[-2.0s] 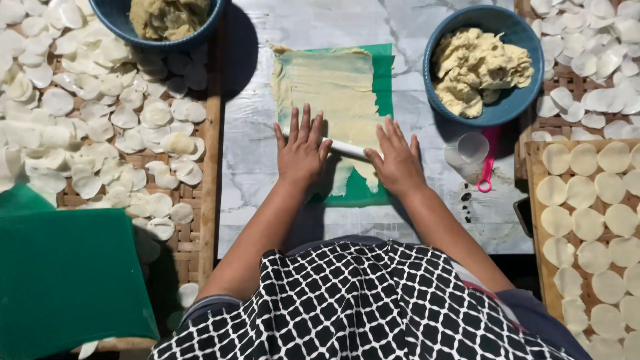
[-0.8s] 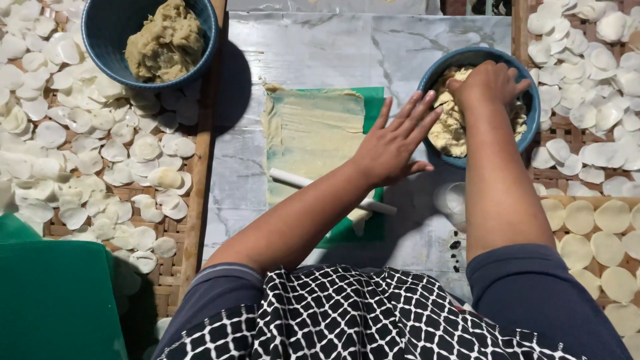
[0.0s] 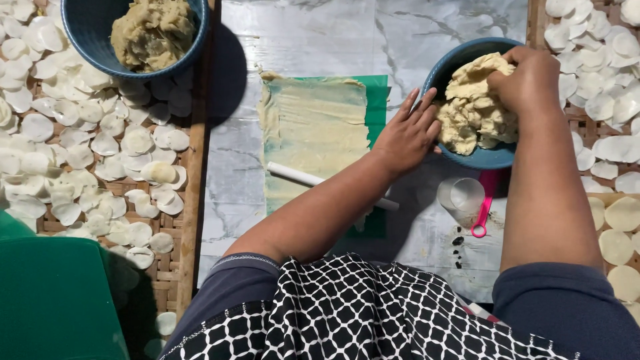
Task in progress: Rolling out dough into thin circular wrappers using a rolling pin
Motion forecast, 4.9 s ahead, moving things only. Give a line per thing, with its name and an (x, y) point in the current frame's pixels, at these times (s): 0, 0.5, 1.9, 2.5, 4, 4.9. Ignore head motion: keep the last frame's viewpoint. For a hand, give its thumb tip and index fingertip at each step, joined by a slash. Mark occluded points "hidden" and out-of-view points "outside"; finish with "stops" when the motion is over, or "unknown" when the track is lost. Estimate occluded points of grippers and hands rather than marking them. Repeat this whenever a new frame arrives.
white rolling pin: (333, 187) (333, 187) (347, 161) (350, 154) (362, 185) (349, 182)
blue bowl of pale yellow dough: (482, 103) (487, 103) (497, 105) stops
small lump of dough: (499, 68) (531, 61) (364, 164) stops
green sheet with flattened dough: (322, 150) (322, 150) (322, 150) (322, 150) (324, 168) (323, 168)
left hand: (449, 148)/(434, 126) (431, 146)/(443, 112) (348, 143)/(341, 115) (349, 144)/(338, 118) (338, 180)/(347, 160) (349, 244)/(348, 208)
right hand: (494, 79)/(503, 66) (530, 78)/(529, 67) (400, 182)/(393, 164) (379, 161)/(397, 133) (392, 199)/(394, 180) (339, 173)/(348, 142)

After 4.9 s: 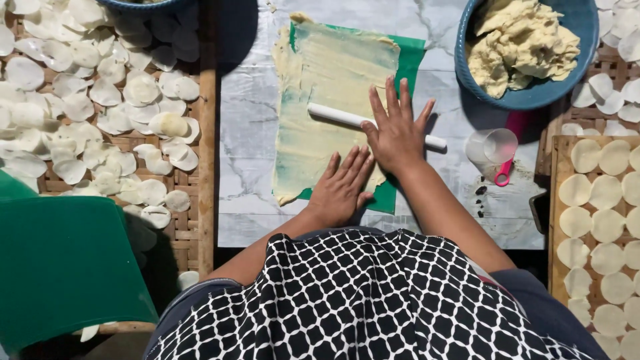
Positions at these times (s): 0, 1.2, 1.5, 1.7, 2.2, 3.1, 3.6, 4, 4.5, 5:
white rolling pin: (376, 127) (377, 124) (378, 136) (381, 135) (371, 161) (370, 144) (380, 142) (380, 149) (379, 154) (380, 166)
left hand: (373, 194)/(372, 158) (365, 95)/(363, 66) (349, 125)/(343, 93) (364, 95)/(354, 58) (357, 160)/(356, 126) (364, 202)/(366, 148) (363, 136)/(355, 104) (355, 131)/(352, 99) (358, 141)/(347, 111) (354, 148)/(344, 117)
right hand: (363, 119)/(372, 85) (419, 106)/(442, 81) (405, 142)/(426, 115) (421, 115)/(436, 93) (400, 169)/(427, 142) (425, 156)/(416, 142) (442, 157)/(425, 131) (414, 150)/(430, 123) (411, 152)/(435, 124) (422, 158)/(432, 133)

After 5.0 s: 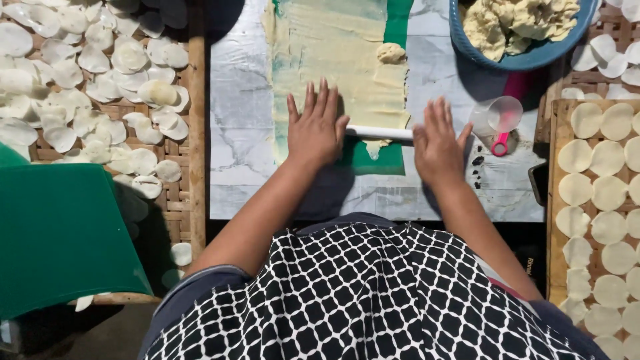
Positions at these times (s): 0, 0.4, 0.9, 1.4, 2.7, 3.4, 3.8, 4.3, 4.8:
white rolling pin: (374, 133) (372, 147) (371, 167) (369, 109) (363, 117) (362, 122) (360, 97) (356, 64) (356, 53)
blue bowl of pale yellow dough: (522, 9) (522, 9) (522, 9) (522, 9) (522, 9) (522, 9) (522, 9) outside outside
left hand: (347, 114)/(337, 83) (349, 121)/(336, 85) (349, 164)/(346, 132) (350, 99)/(339, 68) (334, 77)/(317, 43) (353, 111)/(339, 78) (353, 87)/(338, 57) (356, 17)/outside (352, 25)/outside
right hand: (417, 123)/(429, 99) (404, 134)/(421, 103) (419, 175)/(415, 162) (392, 121)/(413, 88) (392, 94)/(410, 59) (376, 127)/(401, 92) (380, 100)/(407, 68) (386, 37)/outside (384, 33)/(416, 1)

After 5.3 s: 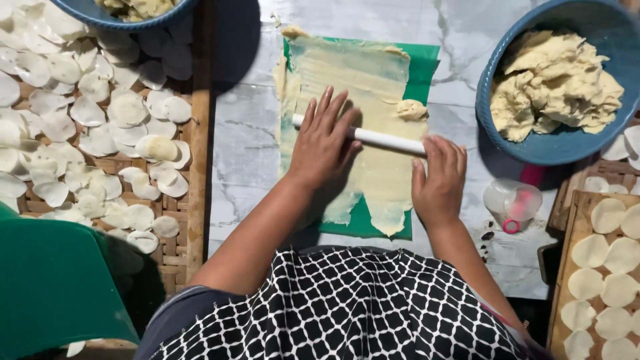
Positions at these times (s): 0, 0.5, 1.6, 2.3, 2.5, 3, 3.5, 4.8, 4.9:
white rolling pin: (366, 136) (397, 123) (392, 118) (396, 83) (393, 91) (394, 85) (396, 80) (383, 56) (386, 55)
blue bowl of pale yellow dough: (560, 82) (560, 82) (560, 82) (560, 82) (560, 82) (560, 82) (560, 82) (564, 72) (569, 72)
small lump of dough: (411, 110) (411, 110) (411, 110) (411, 79) (410, 84) (414, 78) (416, 77) hidden hidden
left hand: (364, 138)/(357, 105) (386, 123)/(385, 111) (375, 115)/(372, 94) (384, 57)/(376, 16) (379, 71)/(373, 27) (380, 52)/(368, 11) (382, 36)/outside (388, 58)/(380, 33) (377, 63)/(379, 44)
right hand: (412, 155)/(426, 134) (481, 140)/(475, 130) (432, 139)/(431, 113) (413, 80)/(437, 46) (406, 99)/(445, 58) (426, 84)/(465, 48) (443, 98)/(450, 54) (451, 44)/(455, 17) (449, 50)/(455, 21)

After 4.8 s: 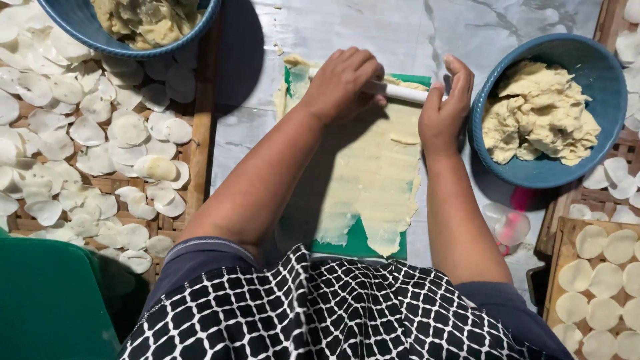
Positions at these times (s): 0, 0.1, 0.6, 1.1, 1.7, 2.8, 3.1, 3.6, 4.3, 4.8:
white rolling pin: (380, 88) (383, 87) (384, 113) (379, 82) (387, 73) (379, 144) (377, 158) (377, 176) (372, 194) (369, 212)
left hand: (385, 90)/(378, 67) (374, 94)/(377, 76) (374, 106)/(371, 91) (370, 44)/(358, 8) (367, 81)/(365, 62) (361, 108)/(353, 64) (350, 141)/(342, 105) (349, 136)/(339, 96) (347, 149)/(335, 113) (340, 175)/(317, 139)
right hand: (444, 81)/(448, 57) (443, 87)/(449, 61) (396, 136)/(419, 104) (397, 65)/(426, 35) (442, 99)/(431, 70) (406, 127)/(433, 97) (404, 166)/(426, 137) (410, 152)/(429, 122) (410, 165)/(430, 135) (413, 181)/(426, 155)

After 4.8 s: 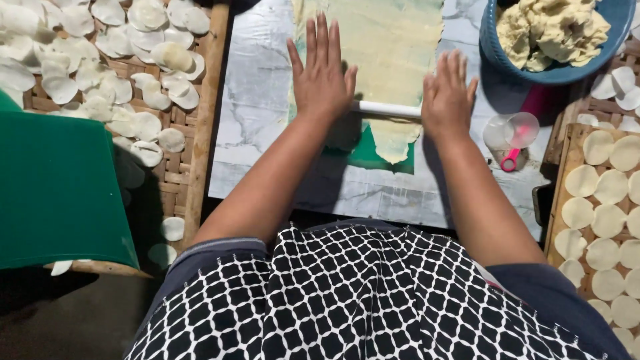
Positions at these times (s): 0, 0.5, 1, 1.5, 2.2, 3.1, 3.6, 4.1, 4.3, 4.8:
white rolling pin: (380, 108) (374, 120) (371, 128) (365, 138) (361, 144) (377, 140) (370, 151) (368, 176) (364, 177) (373, 136)
left hand: (353, 70)/(332, 27) (344, 88)/(333, 47) (349, 79)/(329, 43) (344, 113)/(339, 72) (385, 140)/(378, 96) (354, 25)/(350, 20) (357, 112)/(337, 71) (331, 180)/(340, 161) (325, 171)/(331, 163) (348, 129)/(343, 98)
right hand: (424, 81)/(438, 58) (414, 111)/(429, 81) (419, 92)/(438, 64) (401, 125)/(442, 97) (496, 153)/(458, 105) (365, 149)/(363, 121) (412, 128)/(445, 99) (405, 194)/(423, 170) (415, 190)/(422, 171) (407, 157)/(440, 131)

